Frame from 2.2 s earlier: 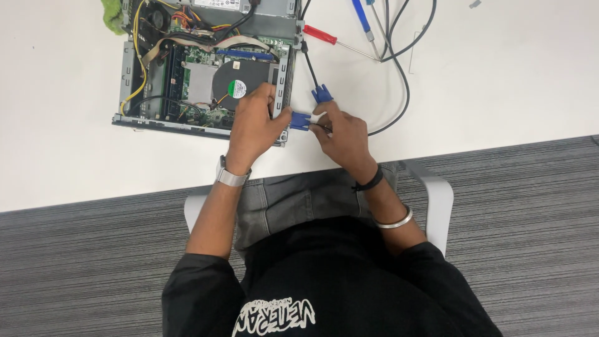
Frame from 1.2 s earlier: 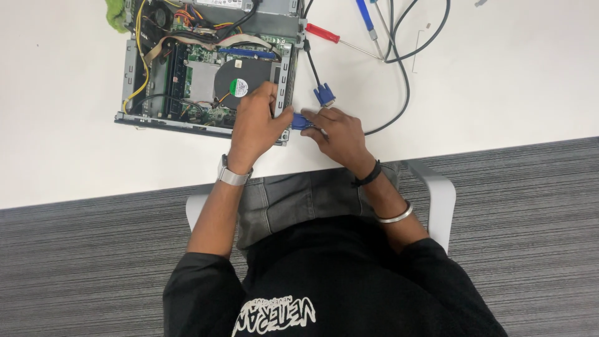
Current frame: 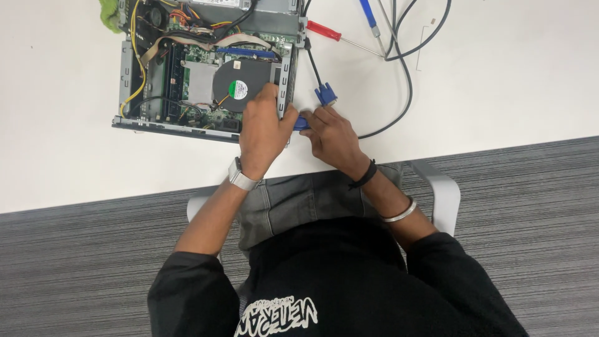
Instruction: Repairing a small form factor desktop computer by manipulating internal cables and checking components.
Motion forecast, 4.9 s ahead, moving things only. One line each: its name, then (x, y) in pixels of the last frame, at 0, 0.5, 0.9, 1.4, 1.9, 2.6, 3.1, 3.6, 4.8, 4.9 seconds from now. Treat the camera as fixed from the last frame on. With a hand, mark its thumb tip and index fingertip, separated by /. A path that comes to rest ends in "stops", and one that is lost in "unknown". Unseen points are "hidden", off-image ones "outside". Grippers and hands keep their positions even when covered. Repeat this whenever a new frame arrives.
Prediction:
left hand: (291, 104)/(279, 98) (291, 101)/(281, 96) (289, 98)/(280, 95) (292, 97)/(279, 94) (281, 98)/(268, 94) (274, 115)/(274, 128) (274, 116)/(272, 125) (273, 115)/(271, 124) (285, 139)/(263, 125) (287, 138)/(265, 124)
right hand: (303, 131)/(302, 111) (304, 131)/(303, 111) (303, 130)/(301, 115) (303, 130)/(304, 111) (302, 127)/(303, 109) (303, 128)/(301, 111) (302, 127)/(301, 109) (300, 126)/(300, 106) (309, 111)/(308, 109) (308, 107)/(310, 108)

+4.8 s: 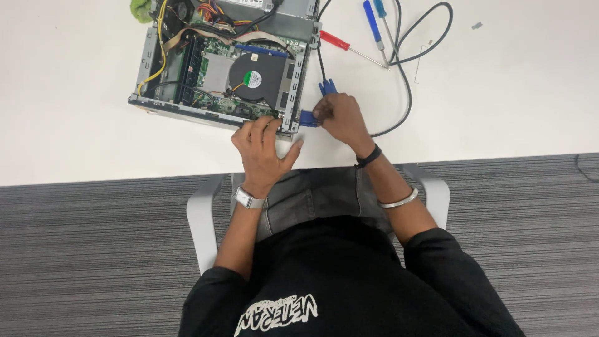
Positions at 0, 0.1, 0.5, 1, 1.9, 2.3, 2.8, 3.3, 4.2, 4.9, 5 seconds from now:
open desktop computer case: (230, 61) (230, 61) (230, 59) (230, 58) (229, 60) (228, 60) (227, 62) (218, 59) (231, 62) (216, 67) (216, 69)
VGA cable with blue connectors: (308, 119) (309, 119) (307, 118) (306, 117) (306, 119) (306, 118) (308, 118) (302, 117) (320, 122) (316, 119) (315, 120)
left hand: (297, 136)/(279, 120) (297, 137)/(279, 121) (299, 137)/(279, 120) (298, 136)/(278, 119) (298, 137)/(278, 120) (298, 137)/(279, 120) (297, 138)/(277, 124) (297, 143)/(295, 143) (284, 107)/(275, 133) (274, 115)/(274, 138) (276, 117)/(275, 138)
right hand: (319, 115)/(318, 113) (318, 111)/(319, 112) (316, 112)/(315, 110) (314, 108)/(315, 109) (316, 111)/(317, 112) (317, 110)/(314, 112) (312, 130)/(320, 122) (309, 131)/(317, 131) (330, 123)/(327, 129) (332, 119)/(323, 131) (332, 120)/(323, 133)

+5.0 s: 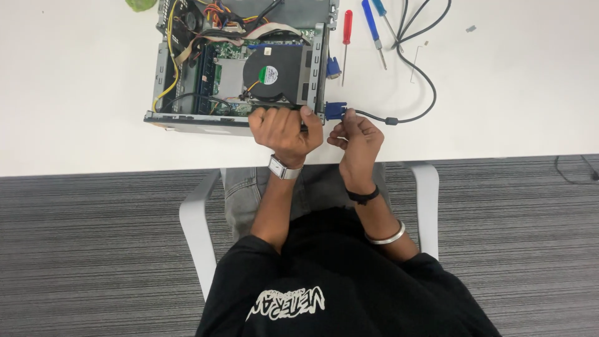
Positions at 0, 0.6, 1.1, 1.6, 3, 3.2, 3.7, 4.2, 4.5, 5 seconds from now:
right hand: (351, 111)/(341, 124) (341, 114)/(338, 123) (338, 120)/(338, 128) (332, 121)/(333, 125) (341, 125)/(340, 131) (339, 127)/(339, 131) (343, 123)/(340, 131) (344, 123)/(340, 135) (340, 126)/(340, 131) (340, 126)/(338, 132)

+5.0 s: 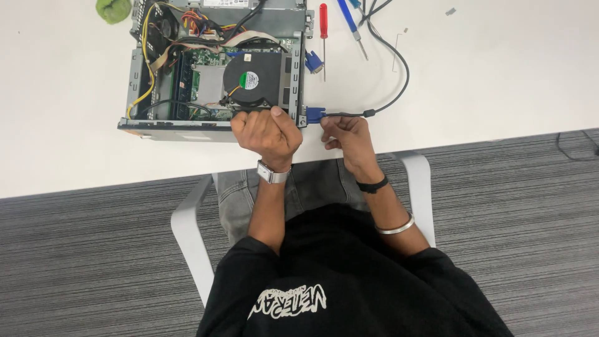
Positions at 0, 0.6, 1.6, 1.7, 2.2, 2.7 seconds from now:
open desktop computer case: (218, 66) (218, 66) (217, 67) (217, 66) (218, 64) (226, 51)
right hand: (324, 121)/(323, 127) (325, 120)/(324, 126) (327, 118)/(324, 125) (326, 119)/(325, 124) (326, 120)/(323, 126) (325, 118)/(327, 105)

